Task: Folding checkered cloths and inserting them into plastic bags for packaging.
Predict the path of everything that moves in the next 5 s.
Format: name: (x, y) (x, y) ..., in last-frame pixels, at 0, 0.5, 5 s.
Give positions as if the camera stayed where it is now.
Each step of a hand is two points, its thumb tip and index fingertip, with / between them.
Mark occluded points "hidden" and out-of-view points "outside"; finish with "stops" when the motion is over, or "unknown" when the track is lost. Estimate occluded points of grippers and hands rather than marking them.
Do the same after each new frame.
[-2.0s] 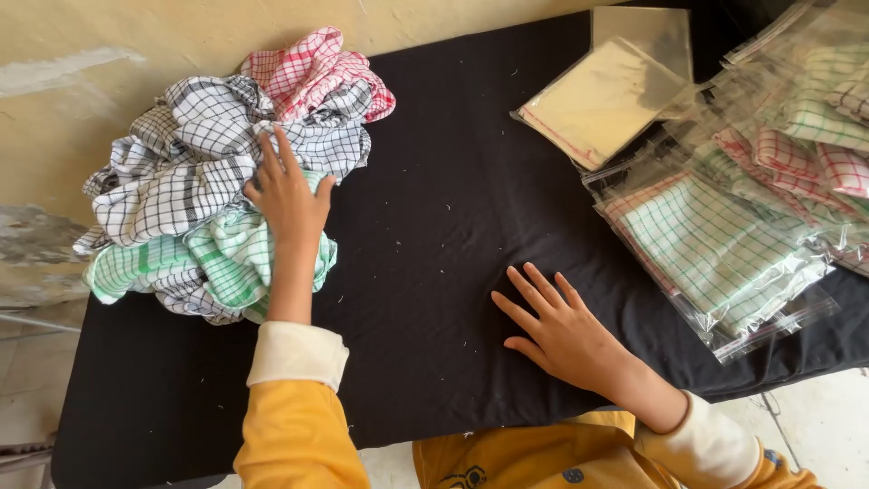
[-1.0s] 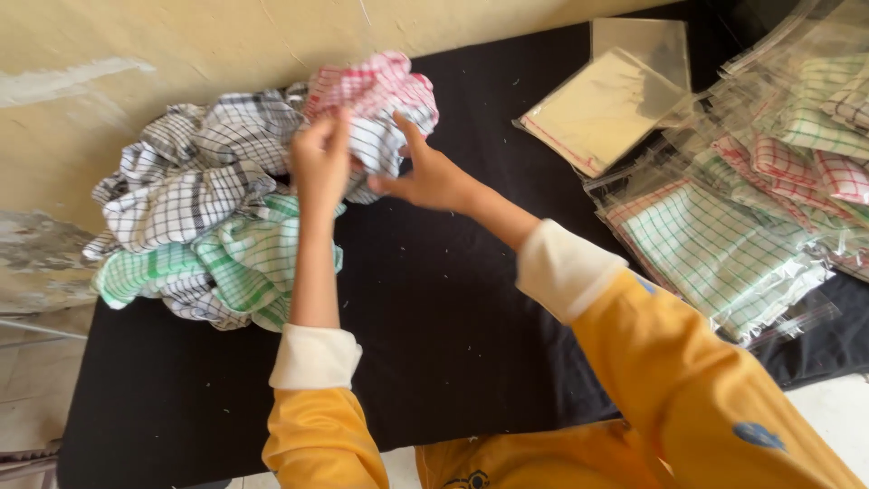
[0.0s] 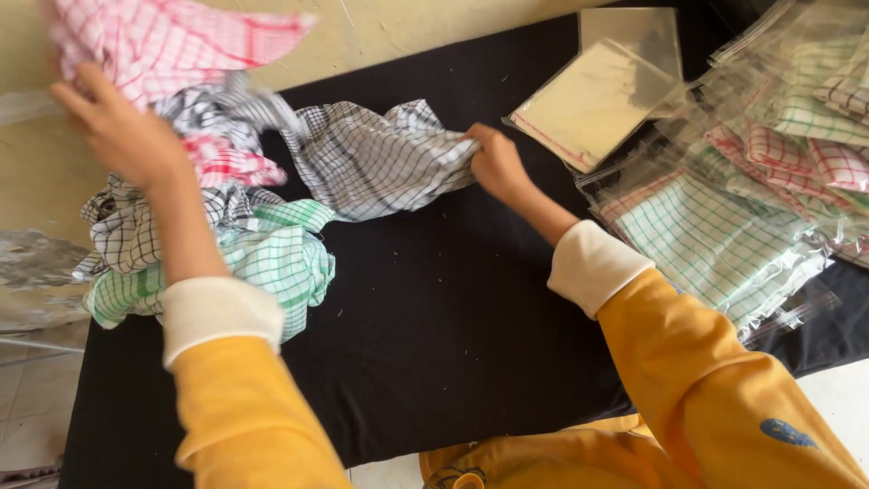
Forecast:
black-and-white checkered cloth: (383, 160) (415, 152) (449, 78)
red-and-white checkered cloth: (163, 43) (177, 127) (206, 113)
black-and-white checkered cloth: (224, 113) (237, 236) (237, 236)
left hand: (114, 115)/(71, 54) (218, 195)/(153, 142) (188, 143)/(185, 67)
right hand: (490, 160)/(461, 145) (413, 210)/(388, 184) (680, 67)/(622, 35)

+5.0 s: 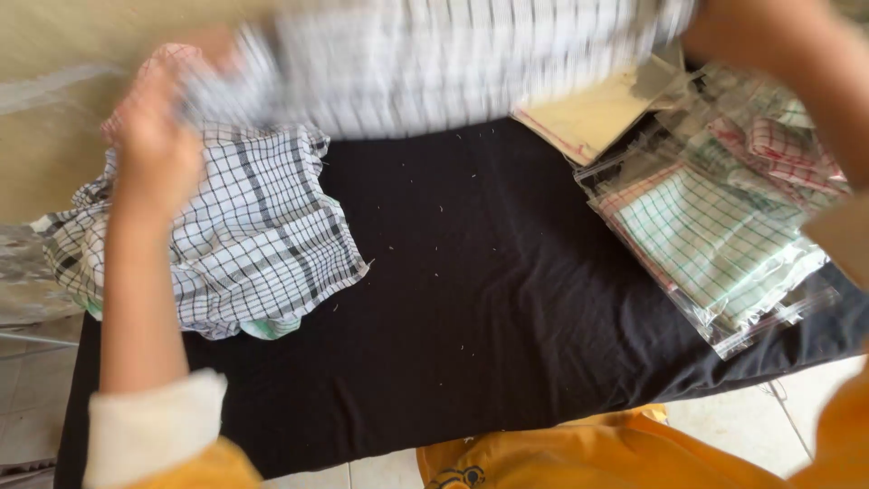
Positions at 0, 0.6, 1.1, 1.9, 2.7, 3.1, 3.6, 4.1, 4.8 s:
black-and-white checkered cloth: (448, 65) (485, 221) (498, 248) (464, 240) (490, 246) (483, 238) (486, 239) (489, 240) (474, 227)
left hand: (180, 132)/(176, 53) (318, 365)/(348, 351) (307, 187)/(299, 187) (301, 130)/(299, 118) (391, 184)/(360, 158) (417, 254)/(397, 208) (448, 378)/(440, 313) (370, 417)/(368, 409) (327, 387)/(331, 390)
right hand: (686, 53)/(626, 20) (728, 257)/(631, 247) (586, 104)/(604, 123) (513, 101)/(512, 80) (528, 119)/(538, 83) (501, 205)/(504, 155) (553, 330)/(529, 272) (516, 400)/(496, 341) (646, 278)/(621, 262)

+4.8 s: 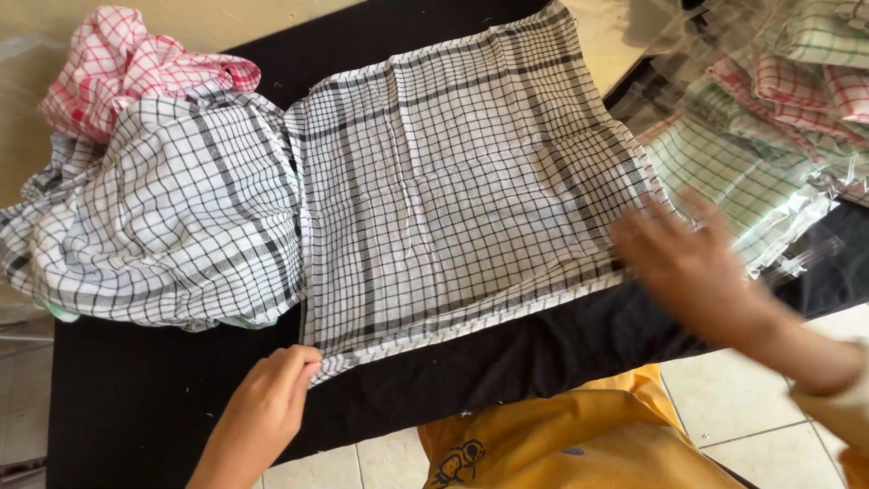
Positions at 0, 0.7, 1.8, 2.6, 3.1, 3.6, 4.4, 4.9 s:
black-and-white checkered cloth: (459, 197) (478, 223) (474, 180) (470, 177) (472, 177) (473, 179) (434, 110) (458, 108)
left hand: (314, 374)/(319, 376) (335, 424)/(319, 427) (306, 164)/(301, 158) (366, 215)/(328, 187) (358, 186)/(330, 187) (341, 154)/(339, 109) (268, 64)/(244, 60) (301, 127)/(292, 133)
right hand: (639, 241)/(612, 226) (736, 324)/(649, 316) (591, 86)/(586, 89) (504, 166)/(509, 132) (545, 108)/(540, 74) (564, 71)/(532, 54) unknown

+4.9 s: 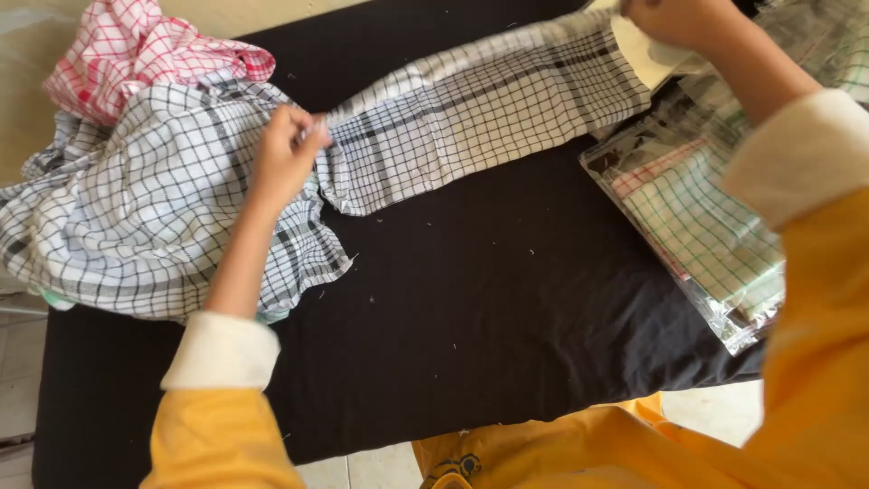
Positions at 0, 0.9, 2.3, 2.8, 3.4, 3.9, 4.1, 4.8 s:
black-and-white checkered cloth: (482, 115) (478, 124) (472, 127) (471, 130) (485, 117) (457, 220) (459, 221) (468, 213)
left hand: (320, 126)/(311, 131) (340, 207)/(336, 199) (393, 160)/(354, 125) (356, 149)/(333, 135) (353, 181)/(338, 160) (377, 327)/(373, 307) (377, 336)/(381, 326) (371, 334)/(380, 326)
right hand: (636, 16)/(618, 25) (646, 80)/(625, 88) (525, 88)/(541, 50) (603, 74)/(614, 28) (605, 26)/outside (501, 58)/(490, 20) (445, 155)/(419, 133) (489, 356)/(424, 330)

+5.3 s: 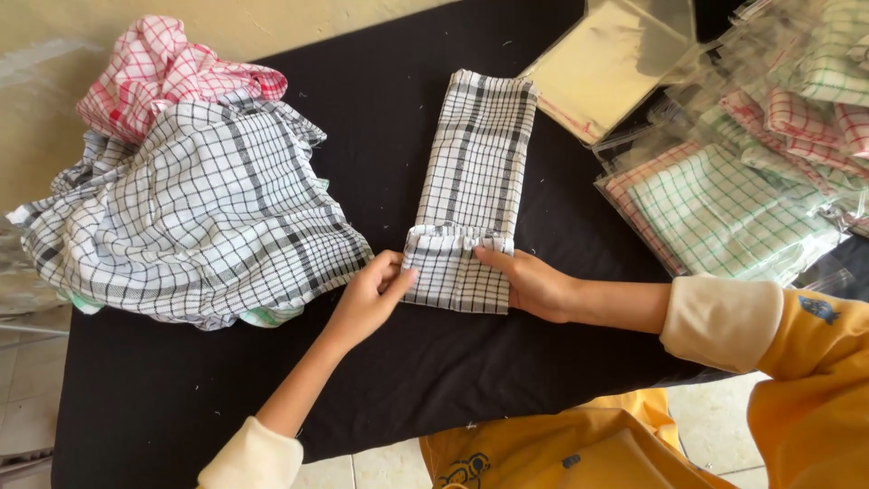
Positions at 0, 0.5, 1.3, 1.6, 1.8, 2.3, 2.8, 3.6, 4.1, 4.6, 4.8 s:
black-and-white checkered cloth: (472, 197) (471, 195) (472, 195) (472, 195) (472, 195) (473, 191) (484, 211) (485, 201) stops
left hand: (416, 278)/(415, 272) (405, 265)/(405, 265) (445, 287)/(444, 241) (447, 300)/(428, 246) (448, 299)/(427, 245) (448, 334)/(432, 247) (449, 287)/(448, 280) (445, 216)/(436, 212) (454, 211)/(437, 223) (495, 276)/(467, 200) (487, 298)/(463, 203)
right hand: (467, 240)/(482, 252) (502, 259)/(503, 239) (466, 329)/(439, 284) (469, 339)/(437, 276) (472, 335)/(443, 272) (495, 300)/(462, 272) (531, 307)/(514, 298) (511, 225)/(509, 216) (478, 298)/(459, 229) (480, 297)/(464, 228) (492, 289)/(484, 208)

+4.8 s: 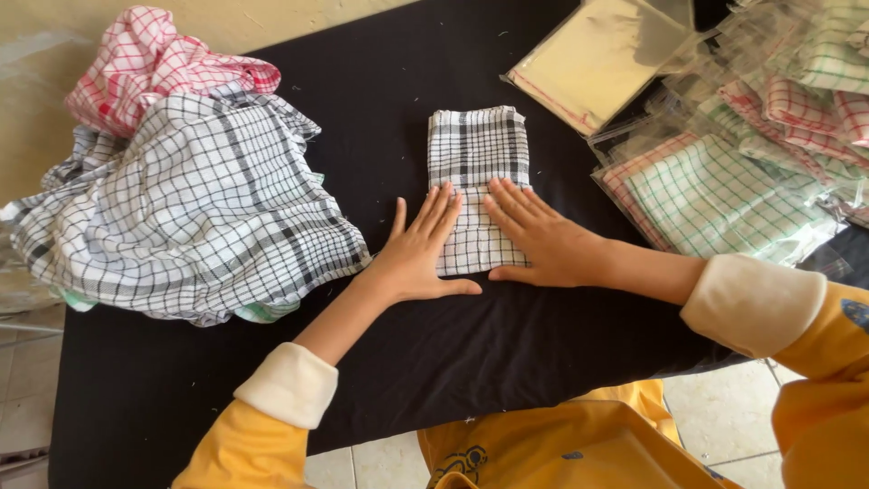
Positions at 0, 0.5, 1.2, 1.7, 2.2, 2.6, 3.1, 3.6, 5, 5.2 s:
black-and-white checkered cloth: (479, 190) (476, 184) (467, 187) (457, 189) (458, 184) (455, 185) (468, 183) stops
stack of clear plastic bags: (597, 60) (597, 60) (597, 60) (597, 60) (597, 60) (597, 60) (598, 48) (585, 21) stops
left hand: (484, 291)/(459, 196) (452, 249)/(455, 212) (433, 185)/(426, 205) (432, 185)/(427, 204) (448, 185)/(441, 151) (463, 186)/(430, 149) stops
right hand: (489, 282)/(480, 201) (517, 249)/(484, 217) (494, 168)/(491, 179) (460, 178)/(442, 134) (447, 216)/(434, 175) (455, 199)/(458, 147) (523, 96)/(543, 73) (547, 78)/(546, 79) (567, 67)/(571, 71) (563, 73)/(565, 74)

